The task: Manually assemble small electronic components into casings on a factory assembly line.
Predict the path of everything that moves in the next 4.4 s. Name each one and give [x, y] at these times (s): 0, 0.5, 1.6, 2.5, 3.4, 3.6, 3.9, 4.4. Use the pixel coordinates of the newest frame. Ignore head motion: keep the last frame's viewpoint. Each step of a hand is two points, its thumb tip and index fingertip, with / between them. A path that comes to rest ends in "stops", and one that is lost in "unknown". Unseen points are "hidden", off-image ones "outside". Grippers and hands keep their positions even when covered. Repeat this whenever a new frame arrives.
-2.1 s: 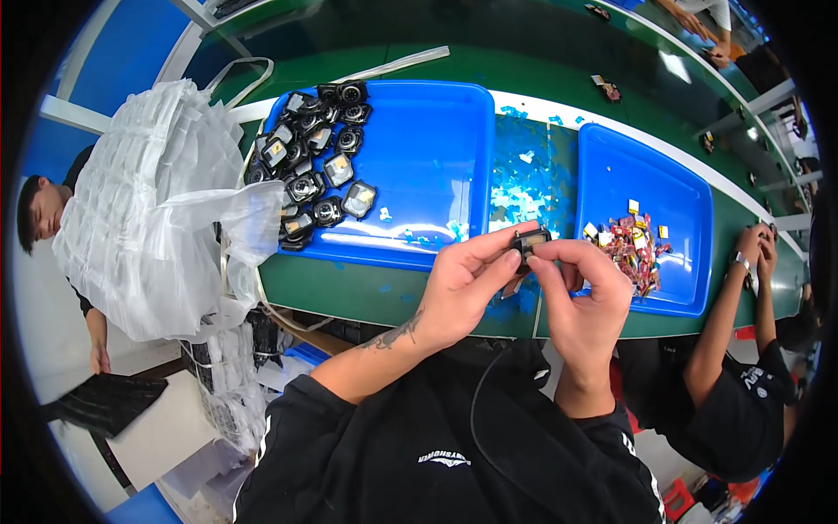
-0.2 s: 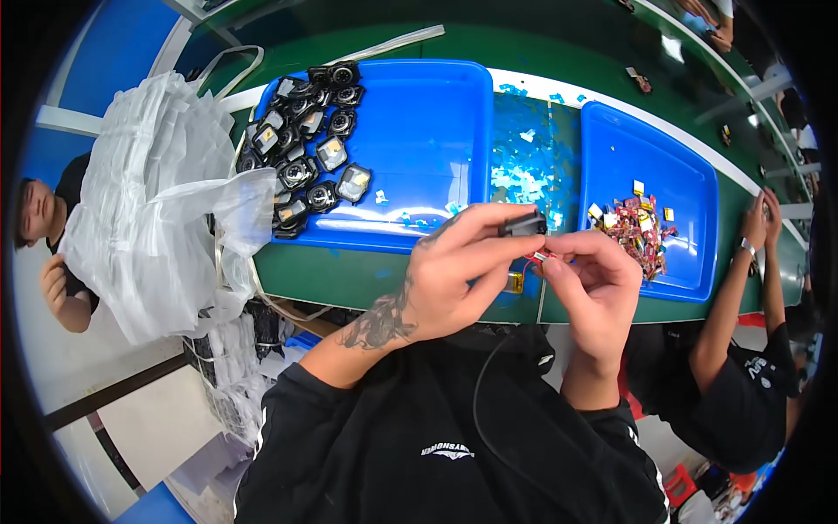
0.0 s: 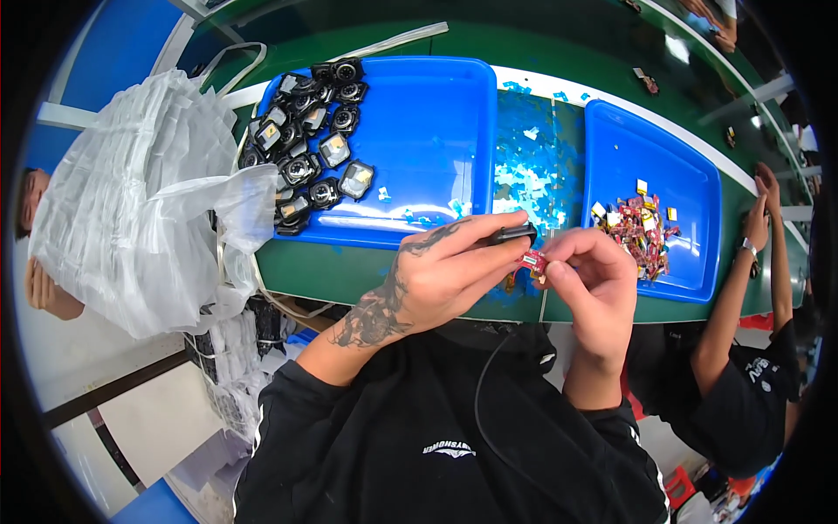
black watch casing: [512, 234] [513, 228] [529, 61] [626, 61] stops
red circuit board with battery: [534, 265] [529, 249] [520, 70] [621, 55] stops
black watch casing: [335, 149] [335, 149] [335, 149] [491, 211] [499, 199] [559, 190] [564, 218] [518, 199]
red circuit board with battery: hidden hidden hidden [649, 218] [659, 217] [633, 244] [595, 254] [558, 229]
left hand: [502, 257]/[520, 238] [508, 265]/[520, 222] [354, 189]/[340, 162] [485, 206]/[487, 191] [513, 236]/[526, 213] [574, 252]/[593, 209] [577, 275]/[583, 255] [549, 234]/[551, 219]
right hand: [547, 265]/[551, 252] [532, 257]/[552, 238] [546, 90]/[550, 54] [650, 225]/[650, 208] [664, 221]/[660, 207] [629, 253]/[643, 243] [589, 264]/[603, 253] [590, 232]/[590, 216]

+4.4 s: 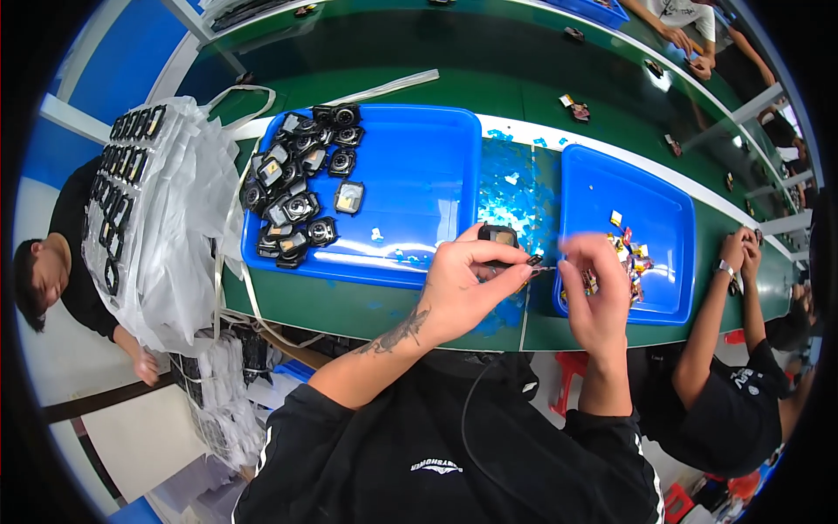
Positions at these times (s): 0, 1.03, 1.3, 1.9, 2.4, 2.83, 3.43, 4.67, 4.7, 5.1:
black watch casing: [498, 241] [507, 244] [508, 246] [496, 244] [501, 281] [503, 267] [508, 272] [472, 267] [476, 259] [532, 99]
red circuit board with battery: [534, 266] [508, 287] [507, 290] [511, 274] [521, 298] [520, 290] [520, 285] [480, 287] [484, 278] [521, 107]
left hand: [526, 271]/[528, 257] [503, 275]/[512, 227] [506, 276]/[514, 229] [495, 266]/[510, 219] [499, 308]/[509, 296] [504, 299]/[520, 275] [499, 293]/[518, 273] [483, 282]/[467, 226] [481, 277]/[465, 214] [353, 223]/[353, 202]
right hand: [564, 267]/[563, 254] [515, 261]/[518, 253] [516, 263]/[518, 256] [534, 285]/[536, 267] [536, 302]/[542, 295] [520, 298]/[538, 270] [522, 288]/[547, 258] [506, 271]/[519, 227] [507, 266]/[518, 219] [530, 108]/[546, 87]

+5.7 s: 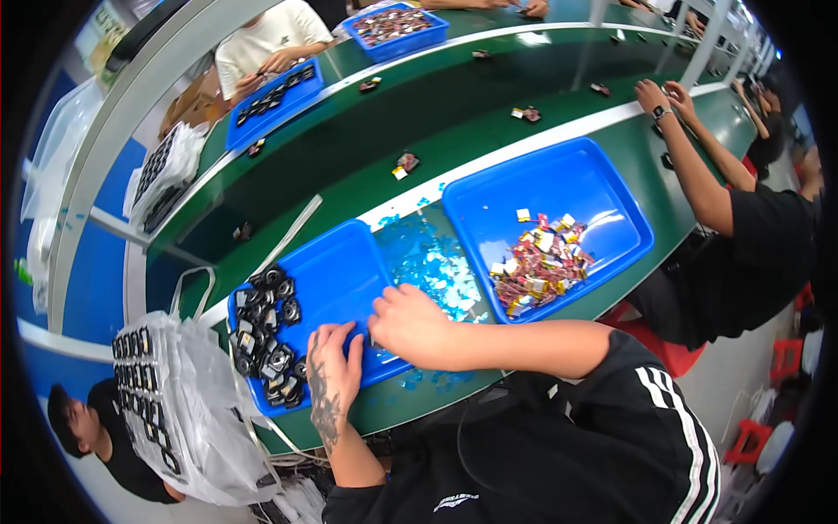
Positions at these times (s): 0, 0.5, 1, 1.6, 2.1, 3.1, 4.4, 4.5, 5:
black watch casing: [340, 340] [373, 340] [411, 316] [427, 313] [399, 314] [401, 326] [407, 329] [407, 330] [397, 323]
red circuit board with battery: hidden hidden [574, 233] [483, 310] [449, 319] [455, 314] [444, 349] [441, 346] [440, 335]
left hand: [357, 342]/[347, 322] [362, 332]/[373, 321] [420, 323]/[422, 295] [473, 325]/[465, 314] [439, 329]/[436, 318] [433, 330]/[412, 287] [425, 342]/[418, 303] [425, 346]/[421, 307] [416, 346]/[426, 322]
right hand: [390, 340]/[387, 326] [505, 266]/[500, 247] [580, 236]/[583, 230] [485, 312]/[484, 305] [441, 307]/[446, 315] [455, 300]/[450, 294] [431, 333]/[438, 328] [436, 332]/[443, 328] [457, 333]/[453, 321]

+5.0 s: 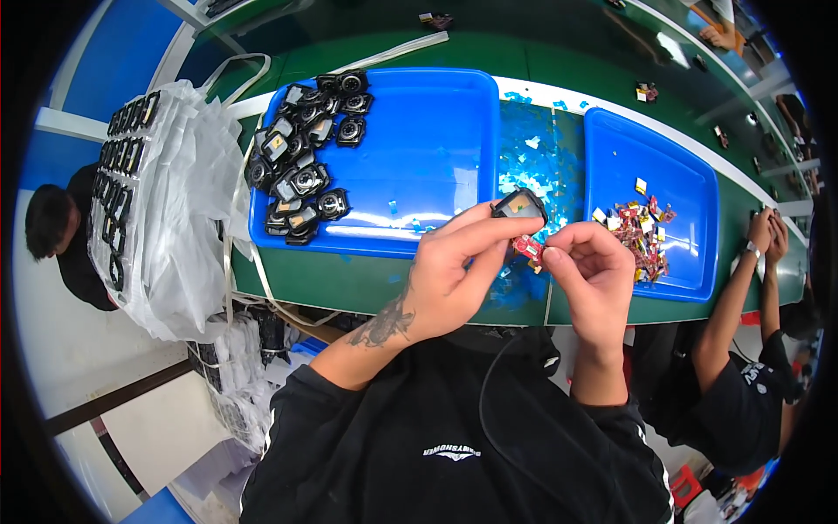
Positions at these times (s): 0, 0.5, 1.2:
black watch casing: [520, 210] [517, 241] [528, 244]
red circuit board with battery: [529, 249] [538, 260] [543, 259]
left hand: [496, 245]/[524, 225] [516, 269]/[525, 253] [525, 268]/[537, 231]

